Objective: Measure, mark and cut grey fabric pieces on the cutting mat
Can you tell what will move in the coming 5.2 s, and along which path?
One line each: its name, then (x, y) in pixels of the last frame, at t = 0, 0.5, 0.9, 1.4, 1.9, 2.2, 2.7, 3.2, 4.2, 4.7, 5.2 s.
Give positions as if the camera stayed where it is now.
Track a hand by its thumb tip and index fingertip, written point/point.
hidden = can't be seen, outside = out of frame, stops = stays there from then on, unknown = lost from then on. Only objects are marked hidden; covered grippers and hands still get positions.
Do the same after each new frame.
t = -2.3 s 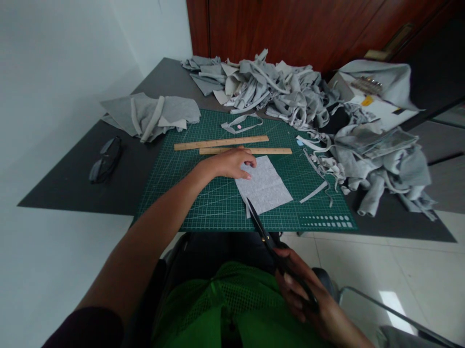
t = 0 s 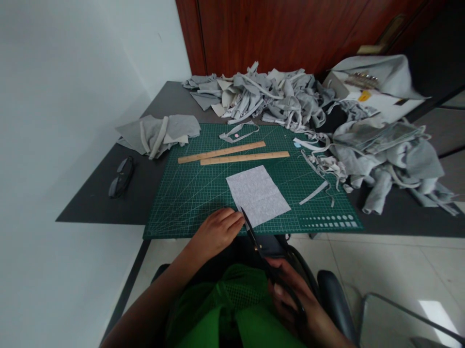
left hand: (237, 224)/(245, 222) (239, 226)/(244, 224) (240, 226)/(245, 224) (238, 225)/(244, 223) (237, 222)/(245, 219) (237, 222)/(245, 220) (242, 220)/(250, 214) (244, 219)/(252, 216) (239, 221)/(248, 223) (234, 229)/(247, 226) (236, 228)/(247, 228)

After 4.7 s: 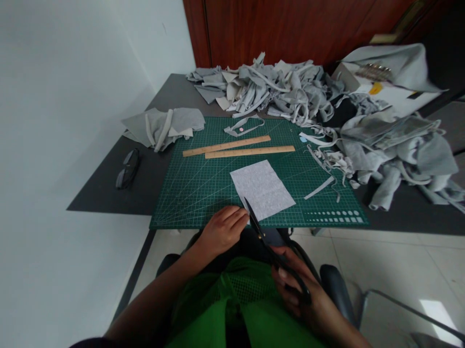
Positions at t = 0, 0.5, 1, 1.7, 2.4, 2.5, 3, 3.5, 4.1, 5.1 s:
black scissors: (268, 248) (268, 246) (266, 244) (266, 245) (265, 245) (265, 246) (265, 246) (268, 245) (265, 237) (264, 235)
left hand: (237, 221)/(250, 219) (240, 221)/(251, 221) (242, 221)/(250, 222) (242, 221)/(250, 225) (242, 222)/(250, 225) (242, 222)/(250, 225) (242, 222)/(250, 225) (243, 224)/(249, 227) (241, 226)/(248, 230) (244, 212)/(243, 201)

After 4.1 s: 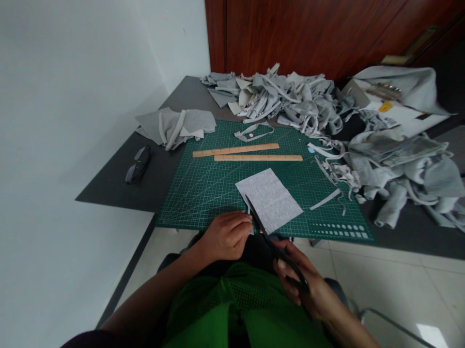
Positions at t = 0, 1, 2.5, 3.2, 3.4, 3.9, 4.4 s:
black scissors: (270, 244) (269, 241) (268, 240) (267, 233) stops
left hand: (247, 231)/(254, 235) (250, 217)/(250, 206) stops
right hand: (277, 259)/(271, 246) (278, 258)/(273, 244) (277, 260)/(271, 244) (276, 247)/(273, 240) (274, 245)/(271, 237) stops

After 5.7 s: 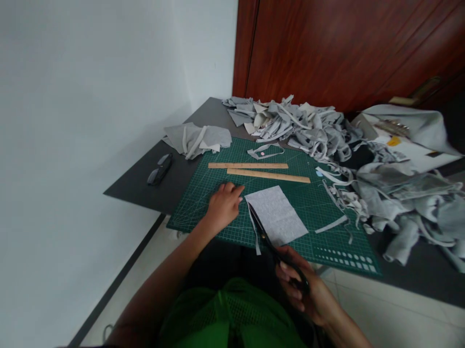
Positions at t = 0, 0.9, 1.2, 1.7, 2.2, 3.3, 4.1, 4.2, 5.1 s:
black scissors: (270, 246) (265, 237) (264, 237) (263, 236) (263, 236) (264, 237) (260, 230) stops
left hand: (238, 200)/(245, 190) (240, 200)/(253, 198) (240, 200)/(252, 199) (241, 199)/(252, 197) (239, 199)/(253, 196) (241, 199)/(250, 198) stops
right hand: (280, 261)/(275, 254) (275, 250)/(273, 248) (274, 250)/(272, 247) (272, 251)/(271, 247) (272, 252)/(271, 247) (277, 250)/(275, 250) (270, 243)/(271, 244) stops

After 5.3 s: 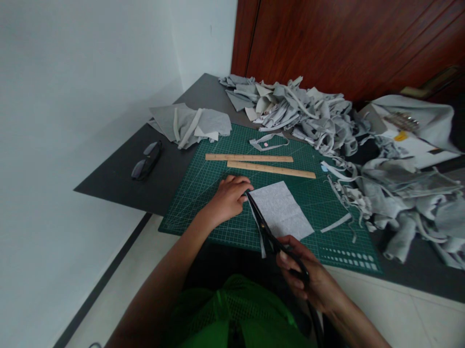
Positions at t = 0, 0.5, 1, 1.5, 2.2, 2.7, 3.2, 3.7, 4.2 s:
black scissors: (270, 237) (315, 210) (326, 168) (332, 166) (324, 166) (316, 170) (316, 171) (328, 169) (328, 169)
grey fabric square: (280, 213) (280, 216) (287, 215) (293, 212) (298, 195) (312, 197) (312, 197) (312, 197) (295, 198)
thin grey fabric strip: (259, 230) (259, 230) (259, 230) (258, 224) (259, 196) (265, 181) (276, 176) (302, 179) hidden
left hand: (242, 196)/(253, 192) (243, 191)/(250, 184) (258, 207)/(260, 192) (257, 203)/(256, 196) (256, 182)/(257, 175) (267, 164)/(264, 167) (286, 156)/(276, 161) (303, 177)/(296, 178) (274, 197)/(282, 185)
right hand: (280, 253)/(278, 247) (315, 228)/(316, 214) (321, 180)/(329, 169) (325, 178)/(327, 174) (322, 178)/(321, 172) (317, 182)/(316, 176) (316, 184)/(312, 179) (292, 182)/(292, 183) (338, 178)/(356, 169)

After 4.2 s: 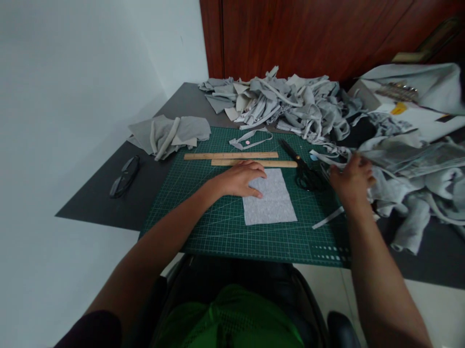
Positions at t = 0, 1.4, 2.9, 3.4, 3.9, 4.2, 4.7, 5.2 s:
grey fabric square: (269, 198) (258, 183) (275, 169) (275, 171) (274, 171) stops
left hand: (260, 198)/(266, 183) (263, 164)/(255, 170) (267, 161)/(254, 155) (264, 159)/(255, 156) (267, 161)/(260, 161) (263, 157)/(257, 159) (264, 158)/(255, 159) (264, 159)/(257, 149)
right hand: (330, 167)/(349, 155) (261, 178)/(258, 175) (291, 158)/(279, 164) (291, 160)/(277, 166) (291, 160)/(277, 163) (289, 158)/(279, 159) (283, 161)/(274, 166) (283, 164)/(273, 165)

